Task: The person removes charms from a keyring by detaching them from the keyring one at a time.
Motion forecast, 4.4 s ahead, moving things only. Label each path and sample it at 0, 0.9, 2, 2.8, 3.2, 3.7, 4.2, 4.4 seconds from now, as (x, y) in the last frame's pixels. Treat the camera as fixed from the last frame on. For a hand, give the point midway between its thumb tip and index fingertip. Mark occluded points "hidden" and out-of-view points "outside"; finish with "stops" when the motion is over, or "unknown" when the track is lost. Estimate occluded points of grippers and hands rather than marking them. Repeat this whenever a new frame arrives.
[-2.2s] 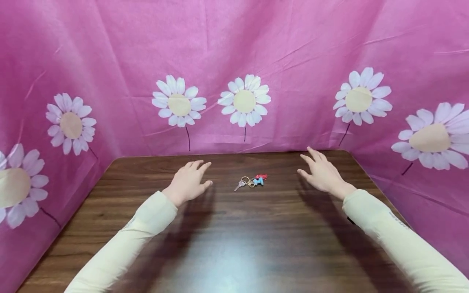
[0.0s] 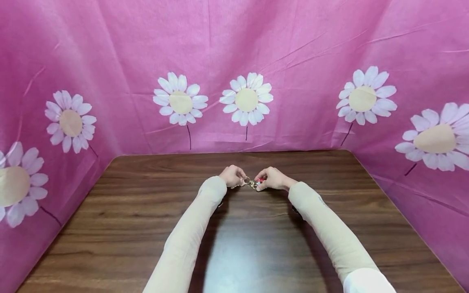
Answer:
gold keyring with key and blue charm: (250, 183) (248, 172) (247, 179) (255, 190) (252, 188) stops
red charm: (261, 181) (262, 170) (269, 169) (265, 180) (264, 186) (262, 190) stops
left hand: (249, 184) (249, 170) (254, 170) (257, 181) (252, 182) stops
right hand: (260, 187) (259, 174) (263, 171) (259, 182) (259, 179) stops

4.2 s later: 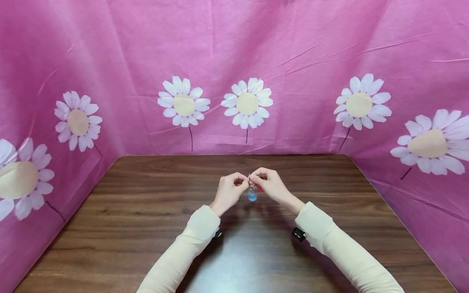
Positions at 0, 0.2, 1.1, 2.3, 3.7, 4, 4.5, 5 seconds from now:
gold keyring with key and blue charm: (251, 188) (250, 187) (247, 187) (242, 181) (241, 188) (242, 192) (241, 191) (240, 188)
red charm: (260, 188) (259, 188) hidden hidden hidden hidden (253, 181) (254, 178)
left hand: (253, 182) (252, 183) (249, 179) (248, 171) (246, 180) (247, 181) (246, 181) (243, 177)

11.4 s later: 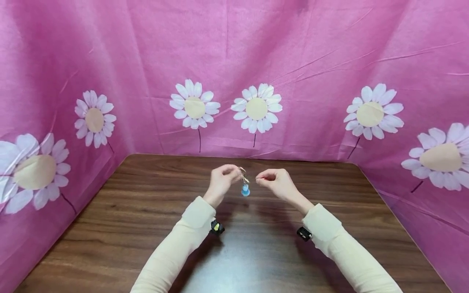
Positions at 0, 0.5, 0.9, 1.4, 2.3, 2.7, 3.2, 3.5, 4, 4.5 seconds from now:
gold keyring with key and blue charm: (245, 181) (225, 177) (230, 180) (236, 182) (234, 182) (240, 181) (246, 182) (245, 182) (248, 181) (247, 179)
red charm: (261, 179) (273, 177) (266, 175) (263, 182) (266, 184) (266, 184) hidden hidden hidden hidden
left hand: (242, 169) (223, 167) (230, 172) (237, 175) (237, 174) (243, 172) (249, 172) (248, 172) (247, 169) (249, 175)
right hand: (263, 181) (273, 179) (269, 176) (265, 184) (271, 178) (269, 174) (249, 183) (248, 182) (252, 181) (258, 180)

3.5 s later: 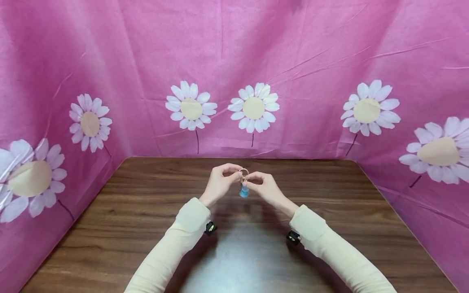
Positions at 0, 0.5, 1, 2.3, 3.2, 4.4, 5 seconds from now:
gold keyring with key and blue charm: (244, 182) (247, 181) (246, 179) (250, 179) (251, 181) (252, 186) (251, 190)
left hand: (246, 172) (246, 169) (248, 175) (250, 177) (254, 182) (255, 186) (253, 188)
right hand: (247, 182) (251, 180) (257, 180) (258, 175) (258, 179) (257, 183) (256, 186)

